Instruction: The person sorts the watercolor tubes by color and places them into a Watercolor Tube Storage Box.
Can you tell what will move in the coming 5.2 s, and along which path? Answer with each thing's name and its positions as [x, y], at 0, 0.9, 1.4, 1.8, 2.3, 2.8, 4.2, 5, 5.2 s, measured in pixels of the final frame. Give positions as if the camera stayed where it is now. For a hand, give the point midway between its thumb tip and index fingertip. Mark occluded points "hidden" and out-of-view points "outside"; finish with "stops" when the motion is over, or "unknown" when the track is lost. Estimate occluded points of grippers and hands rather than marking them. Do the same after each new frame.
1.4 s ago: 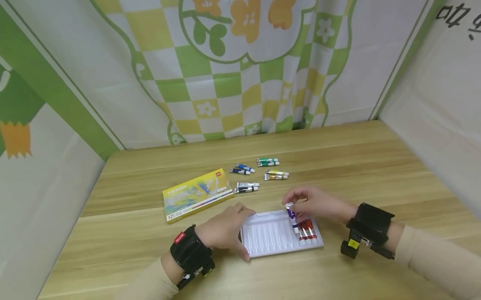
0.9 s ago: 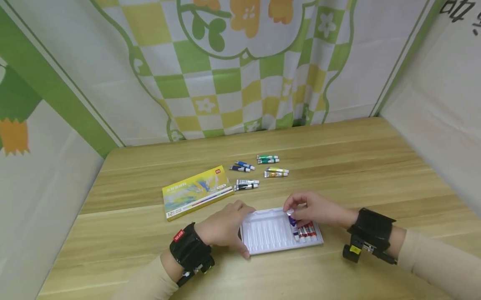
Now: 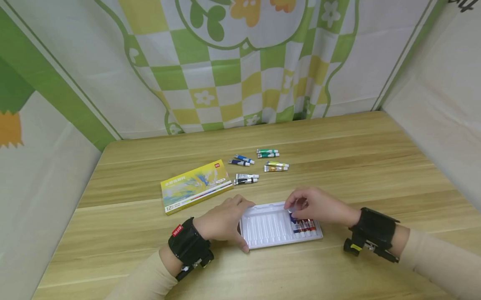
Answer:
right hand: [281, 212] [282, 224] [282, 225] [280, 226] [281, 228] [279, 210] [268, 167] stops

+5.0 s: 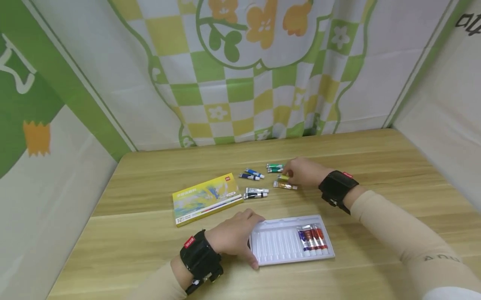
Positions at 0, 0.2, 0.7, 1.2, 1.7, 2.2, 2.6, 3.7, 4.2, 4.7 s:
lemon yellow watercolor tube: [285, 178] [287, 179] [292, 187] [295, 195] [294, 221] [295, 236] stops
right hand: [279, 178] [280, 179] [286, 188] [289, 196] [283, 217] [281, 227] [282, 231] [284, 232] [286, 232] [286, 228]

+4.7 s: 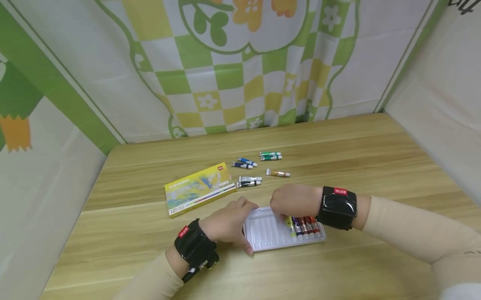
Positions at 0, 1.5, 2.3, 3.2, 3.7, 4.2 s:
right hand: [279, 216] [280, 216] [281, 216] [266, 171] [265, 175] [271, 174]

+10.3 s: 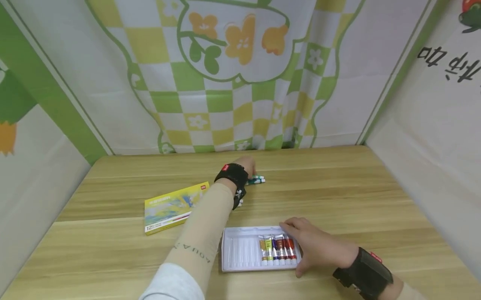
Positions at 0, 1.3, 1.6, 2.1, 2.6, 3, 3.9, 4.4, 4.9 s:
light green watercolor tube: hidden [250, 179] [244, 199] [234, 233] [229, 243] [231, 246] stops

